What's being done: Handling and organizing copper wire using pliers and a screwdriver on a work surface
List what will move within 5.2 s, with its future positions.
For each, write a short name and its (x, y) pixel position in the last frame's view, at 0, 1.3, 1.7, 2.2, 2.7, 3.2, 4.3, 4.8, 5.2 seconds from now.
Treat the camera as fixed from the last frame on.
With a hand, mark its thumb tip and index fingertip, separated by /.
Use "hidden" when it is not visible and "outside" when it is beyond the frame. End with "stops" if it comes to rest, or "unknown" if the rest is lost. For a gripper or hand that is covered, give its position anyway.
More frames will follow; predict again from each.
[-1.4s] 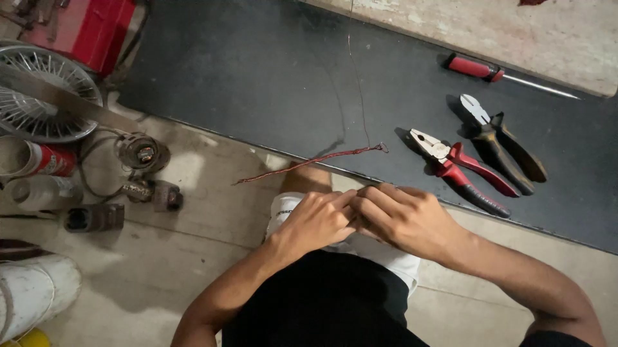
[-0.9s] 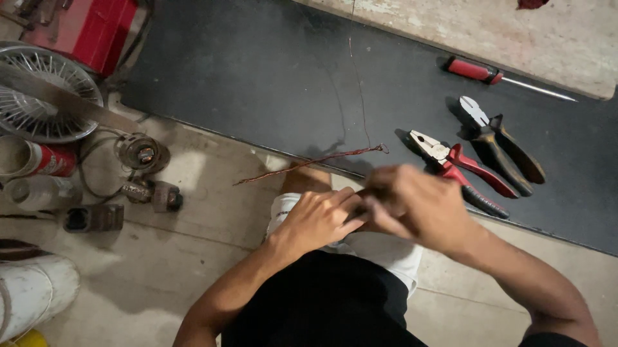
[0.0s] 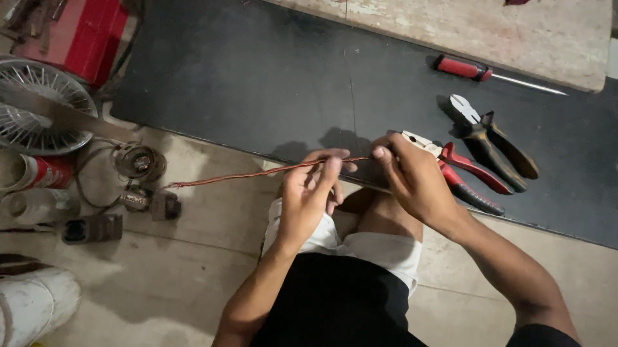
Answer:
twisted copper wire bundle: (275, 171) (270, 155) (278, 154) (275, 150) (275, 137) (277, 131) (285, 164) (275, 158) (271, 151)
left hand: (335, 161)/(344, 154) (335, 153)/(344, 155) (351, 161)/(345, 159) (351, 159)/(345, 159) (355, 154)/(348, 156) (354, 150)/(347, 150) (358, 147)/(345, 151) (353, 146)/(337, 148) (355, 144)/(340, 145)
right hand: (379, 154)/(374, 151) (381, 171)/(378, 157) (380, 168)/(379, 159) (381, 164)/(382, 162) (379, 169)/(381, 158) (377, 163)/(383, 155) (388, 149)/(392, 164) (378, 162)/(384, 142) (382, 153)/(383, 152)

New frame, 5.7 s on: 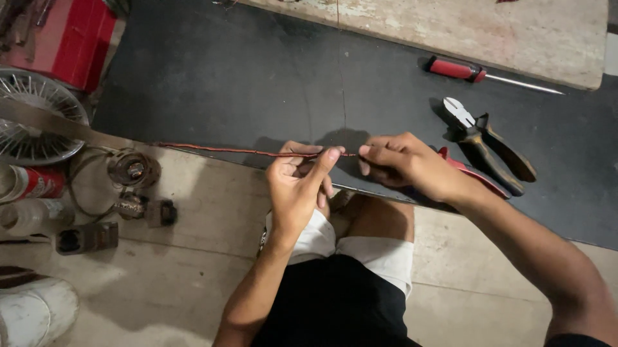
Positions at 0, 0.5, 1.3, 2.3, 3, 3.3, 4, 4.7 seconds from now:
twisted copper wire bundle: (255, 151) (253, 152) (249, 166) (240, 155) (248, 164) (249, 165) (257, 169) (257, 148)
left hand: (334, 151)/(319, 153) (336, 146)/(322, 153) (328, 145)/(316, 153) (322, 138)/(311, 149) (318, 137)/(306, 148) (329, 147)/(309, 145) (343, 145)/(316, 145) (335, 141)/(312, 138)
right hand: (363, 150)/(373, 177) (365, 161)/(363, 148) (358, 165)/(367, 153) (350, 155)/(354, 143) (350, 139)/(368, 167) (355, 139)/(364, 154) (358, 145)/(363, 150) (358, 146)/(369, 157)

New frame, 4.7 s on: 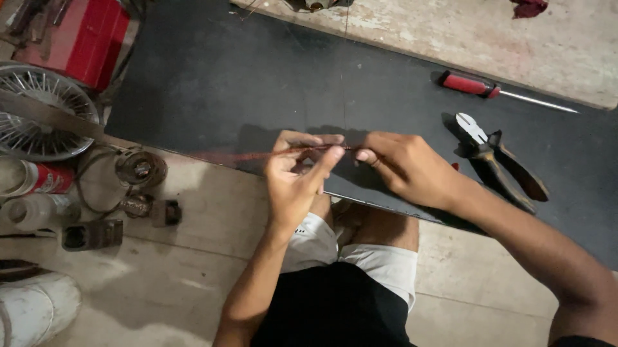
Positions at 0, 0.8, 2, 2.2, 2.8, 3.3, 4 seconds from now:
twisted copper wire bundle: (261, 155) (247, 137) (250, 146) (256, 159) (254, 152) (246, 136) (248, 141)
left hand: (340, 149)/(316, 145) (337, 142)/(322, 143) (324, 133)/(312, 140) (325, 135)/(313, 140) (325, 133)/(311, 141) (331, 130)/(316, 136) (331, 130)/(316, 141)
right hand: (363, 153)/(374, 164) (364, 156)/(362, 147) (356, 144)/(361, 147) (358, 120)/(366, 157) (362, 140)/(358, 130) (359, 142)/(376, 145) (362, 149)/(371, 140)

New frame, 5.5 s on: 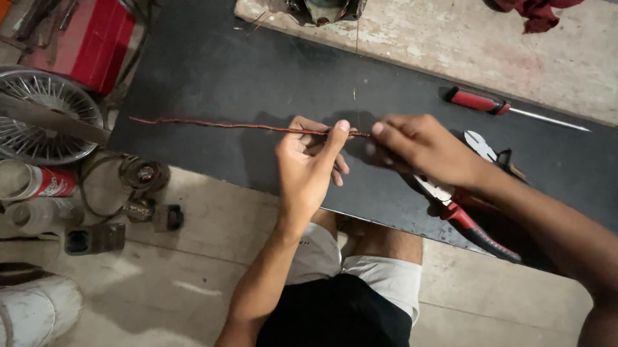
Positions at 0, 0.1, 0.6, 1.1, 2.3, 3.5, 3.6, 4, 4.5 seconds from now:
twisted copper wire bundle: (253, 126) (253, 124) (268, 136) (274, 121) (273, 225) (275, 236) (269, 235) (253, 227) (258, 210)
left hand: (344, 123)/(329, 133) (341, 123)/(328, 134) (335, 119)/(321, 131) (338, 113)/(324, 127) (335, 192)/(326, 191) (334, 204)/(323, 207) (335, 198)/(325, 201) (325, 185)/(314, 187) (314, 171)/(305, 172)
right hand: (372, 130)/(380, 160) (377, 152)/(385, 138) (374, 118)/(390, 160) (379, 112)/(400, 150) (329, 80)/(326, 97) (332, 53)/(320, 46) (327, 44)/(326, 47) (324, 26)/(304, 27) (339, 52)/(340, 39)

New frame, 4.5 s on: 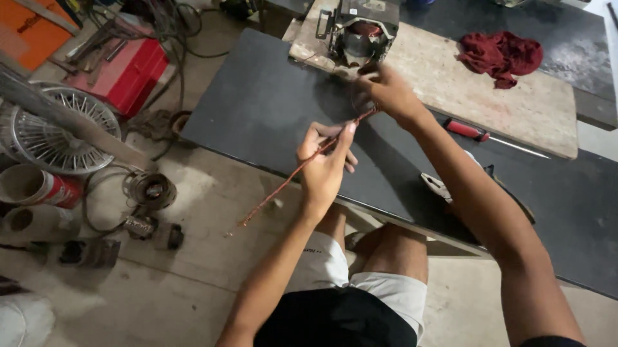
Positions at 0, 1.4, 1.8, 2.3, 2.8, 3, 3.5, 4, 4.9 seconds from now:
twisted copper wire bundle: (303, 165) (290, 163) (294, 171) (299, 179) (301, 178) (302, 178) (302, 175) (302, 177) (299, 173)
red-handled screwdriver: (491, 138) (493, 128) (522, 15) (389, 35) (369, 69) (408, 8) outside (363, 84) (372, 28)
left hand: (351, 132)/(341, 138) (333, 130)/(322, 137) (330, 133)/(320, 141) (338, 134)/(327, 139) (339, 134)/(328, 143) (339, 134)/(329, 140) (338, 133)/(328, 139) (337, 132)/(330, 139) (337, 127)/(329, 135)
right hand: (358, 80)/(357, 75) (466, 130)/(458, 111) outside (382, 42)/(408, 10) (369, 84)/(371, 61) outside outside (365, 110)/(360, 94) unknown

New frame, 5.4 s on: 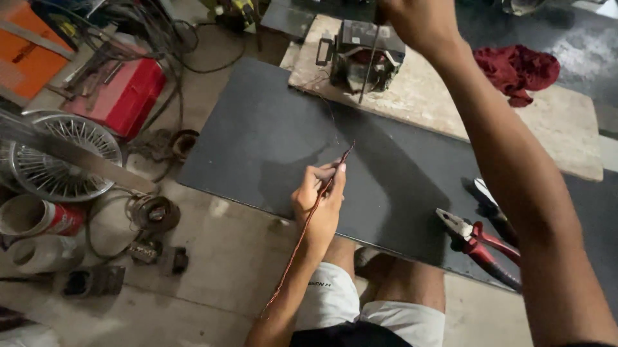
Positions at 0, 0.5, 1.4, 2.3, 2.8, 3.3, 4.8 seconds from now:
twisted copper wire bundle: (307, 223) (304, 222) (303, 220) (304, 218) (291, 229) (291, 222) (241, 332)
red-handled screwdriver: (378, 31) (386, 62) (384, 126) (382, 107) (392, 111) (382, 99) (429, 188)
left hand: (345, 174)/(334, 181) (343, 174)/(333, 181) (341, 174)/(335, 182) (339, 183)/(332, 185) (318, 196)/(311, 199) (319, 194)/(309, 199) (270, 317)/(251, 323)
right hand: outside/(380, 10) (384, 41)/(397, 38) (381, 141)/(382, 124) (390, 124)/(401, 110) (399, 125)/(412, 115) (395, 119)/(391, 110) (460, 227)/(473, 218)

